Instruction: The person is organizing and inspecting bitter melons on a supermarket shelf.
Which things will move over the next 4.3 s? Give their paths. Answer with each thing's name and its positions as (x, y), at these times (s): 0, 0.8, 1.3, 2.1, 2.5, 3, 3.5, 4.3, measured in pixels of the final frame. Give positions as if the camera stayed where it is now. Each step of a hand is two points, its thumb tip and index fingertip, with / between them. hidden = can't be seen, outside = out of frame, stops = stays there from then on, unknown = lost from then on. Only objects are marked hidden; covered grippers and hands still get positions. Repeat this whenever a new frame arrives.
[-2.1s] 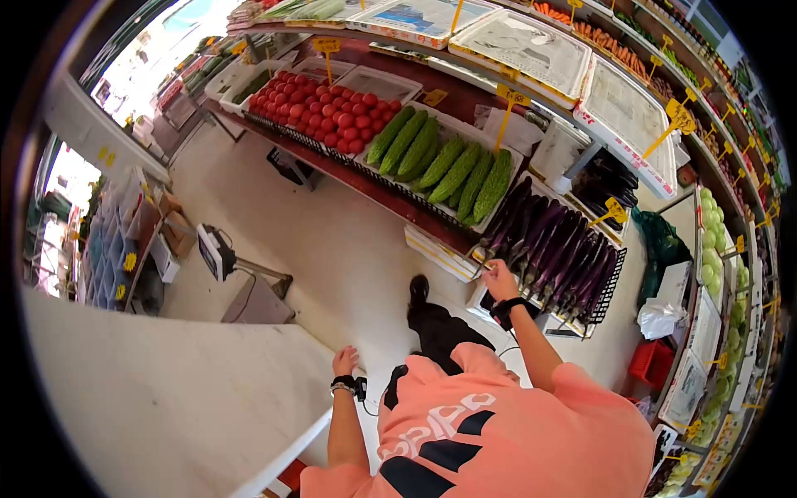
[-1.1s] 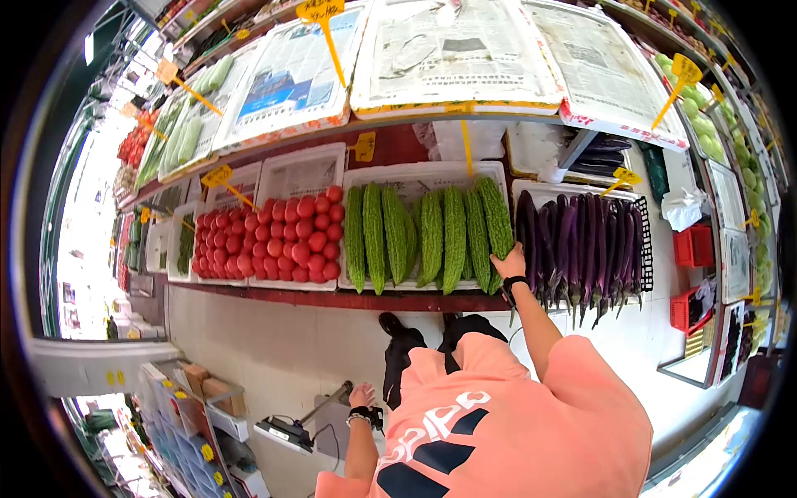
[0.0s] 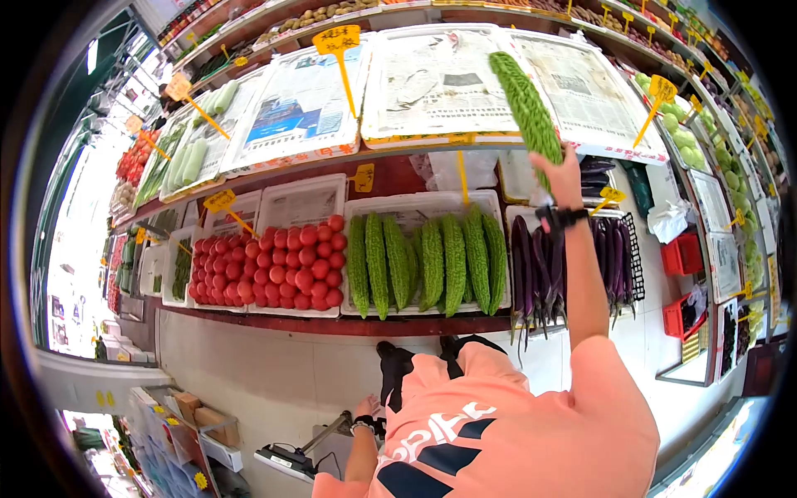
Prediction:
green bitter melon: (477, 258) (477, 258) (478, 257) (478, 251) (482, 250) (487, 243) (490, 211) (496, 104)
left hand: (368, 395)/(374, 395) (381, 419)/(386, 416) (375, 405)/(380, 403) (384, 418)/(388, 416) (382, 409)/(386, 407) (380, 406)/(386, 405) (377, 404)/(382, 404) (383, 417)/(386, 414)
right hand: (534, 158)/(552, 147) (534, 133)/(553, 131) (478, 285)/(496, 267) (476, 284)/(495, 266) (485, 286)/(502, 267) (493, 270)/(497, 266) (515, 269)/(516, 246) (496, 123)/(496, 126)

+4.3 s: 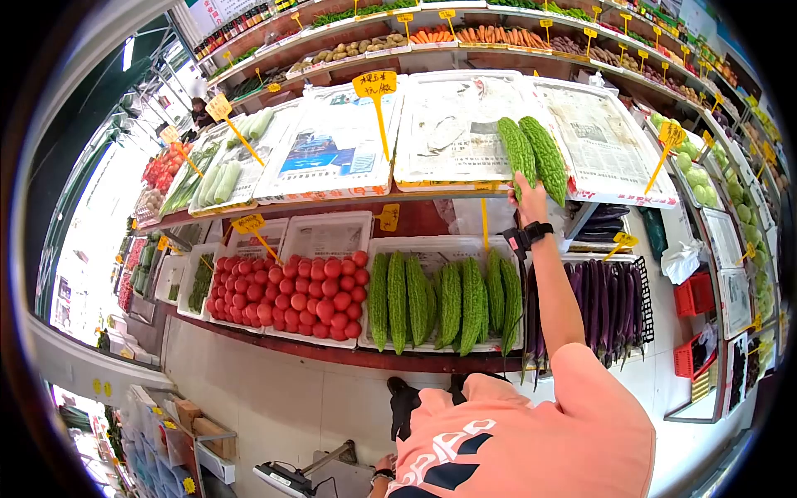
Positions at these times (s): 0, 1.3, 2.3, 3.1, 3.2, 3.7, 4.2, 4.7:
green bitter melon: (472, 305) (472, 305) (481, 297) (487, 292) (486, 288) (487, 288) (478, 304) (468, 182)
left hand: (389, 447)/(392, 445) (382, 438)/(387, 436) (390, 443)/(393, 441) (385, 442)/(389, 441) (384, 441)/(388, 440) (365, 416)/(370, 416) (353, 379)/(358, 380) (357, 370)/(362, 372)
right hand: (517, 174)/(517, 176) (460, 334)/(485, 318) (479, 327)/(485, 325) (487, 309)/(483, 314) (487, 309)/(484, 311) (486, 305)/(490, 305) (482, 345)/(483, 338) (472, 237)/(470, 231)

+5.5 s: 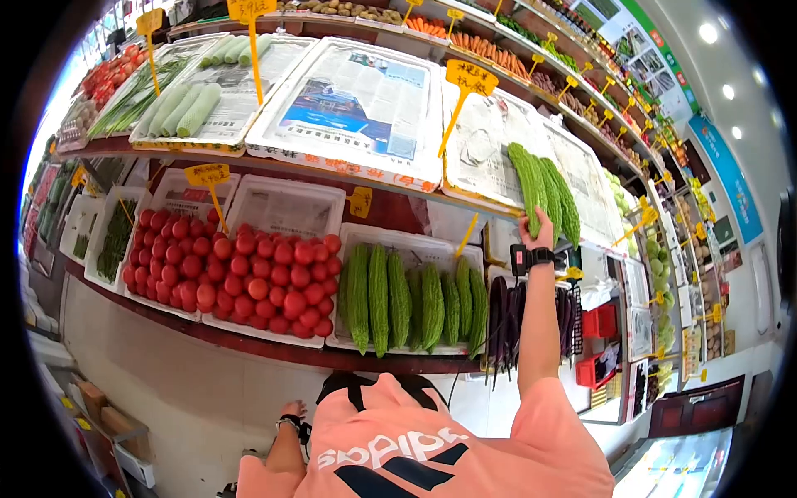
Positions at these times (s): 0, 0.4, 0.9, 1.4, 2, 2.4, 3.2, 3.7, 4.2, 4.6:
green bitter melon: (431, 306) (431, 306) (431, 306) (437, 299) (435, 308) (477, 281) (521, 183) (513, 186) stops
left hand: (299, 399)/(303, 399) (302, 365)/(302, 366) (425, 330)/(413, 319) (454, 331)/(423, 324) (437, 318)/(433, 319) (481, 323)/(467, 303) (537, 202)/(515, 202) (496, 216)/(486, 216) (412, 341)/(392, 344) (411, 337)/(389, 328)
right hand: (539, 207)/(532, 207) (539, 260)/(525, 257) (498, 412)/(497, 411) (475, 472)/(471, 474) (503, 434)/(501, 434) (498, 428)/(494, 429) (477, 457)/(473, 457) (494, 425)/(489, 425) (477, 438)/(474, 438) (470, 388)/(468, 390)

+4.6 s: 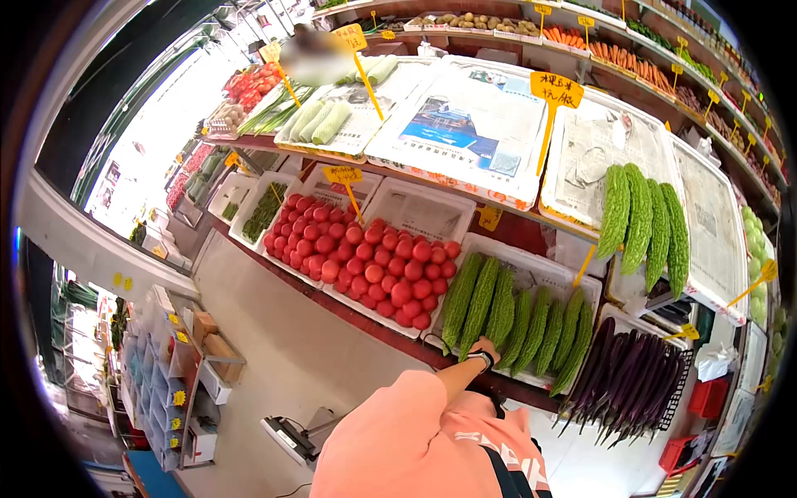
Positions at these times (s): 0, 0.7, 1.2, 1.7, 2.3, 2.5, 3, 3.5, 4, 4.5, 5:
green bitter melon: (501, 309) (502, 304) (503, 297) (521, 283) (598, 199) (598, 196) (592, 201) stops
left hand: (497, 354)/(481, 339) (513, 340)/(485, 324) (498, 335)/(486, 321) (488, 343)/(493, 315) (594, 218)/(585, 233) (602, 219)/(584, 221) (578, 225)/(568, 211) (473, 336)/(459, 319) (484, 357)/(470, 328) (475, 355)/(457, 346) (472, 355)/(455, 340)
right hand: (537, 426)/(534, 427) (541, 421)/(539, 424) (527, 461)/(525, 464) (521, 471)/(521, 468) (511, 483)/(510, 481) (501, 496)/(498, 495) (508, 480)/(506, 478) (514, 480)/(514, 479) (535, 466)/(534, 466) (526, 472)/(527, 470) (535, 462)/(534, 461)

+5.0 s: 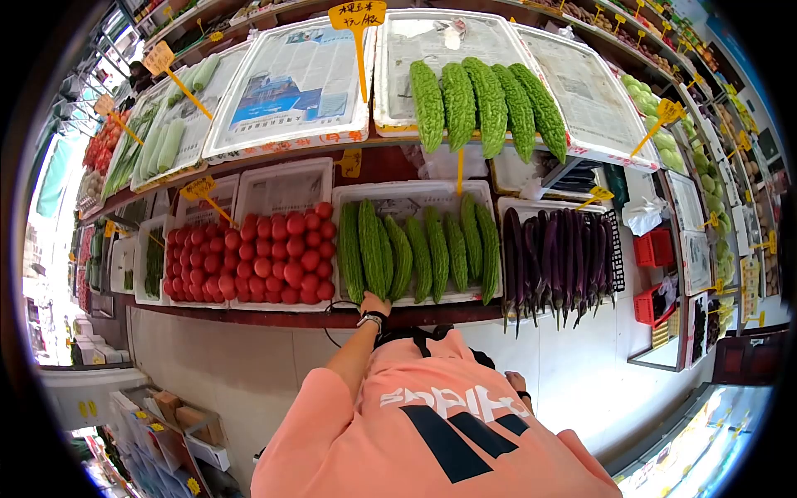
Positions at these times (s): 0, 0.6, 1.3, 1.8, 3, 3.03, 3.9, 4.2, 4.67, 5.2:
green bitter melon: (371, 250) (380, 246) (380, 238) (384, 252) (439, 210) (434, 215) (391, 127) (398, 100) stops
left hand: (387, 300)/(364, 294) (398, 281)/(378, 277) (386, 247)/(395, 254) (377, 298)/(375, 296) (448, 276)/(431, 227) (444, 273)/(430, 229) (396, 133)/(387, 111) (410, 98)/(402, 94) (403, 96)/(391, 90) (406, 110)/(381, 97)
right hand: (507, 371)/(506, 371) (499, 388)/(496, 387) (489, 388)/(486, 391) (509, 338)/(510, 335) (462, 261)/(469, 202) (463, 261)/(466, 205) (508, 382)/(503, 385) (512, 380)/(503, 380) (501, 403)/(488, 404) (513, 393)/(500, 392)

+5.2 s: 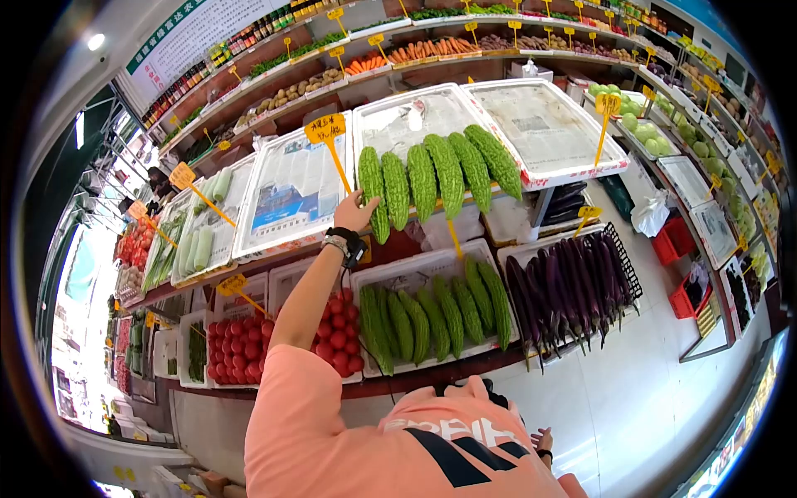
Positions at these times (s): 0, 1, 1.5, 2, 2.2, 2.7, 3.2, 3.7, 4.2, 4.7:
green bitter melon: (375, 327) (373, 320) (372, 319) (367, 317) (355, 333) (315, 301) (324, 202) (333, 199) stops
left hand: (378, 199)/(360, 192) (391, 354)/(378, 361) (392, 349)/(372, 352) (375, 331)/(378, 334) (365, 357)/(365, 355) (332, 340)/(327, 330) (327, 224)/(331, 227) (333, 209)/(338, 217) (330, 227)/(323, 226) (381, 382)/(381, 377)
right hand: (550, 426)/(539, 429) (545, 412)/(542, 414) (532, 452)/(530, 454) (541, 422)/(539, 423) (541, 416)/(541, 417) (532, 373)/(532, 375) (542, 435)/(540, 436) (526, 439)/(525, 439) (558, 383)/(558, 383) (572, 231)/(567, 225)

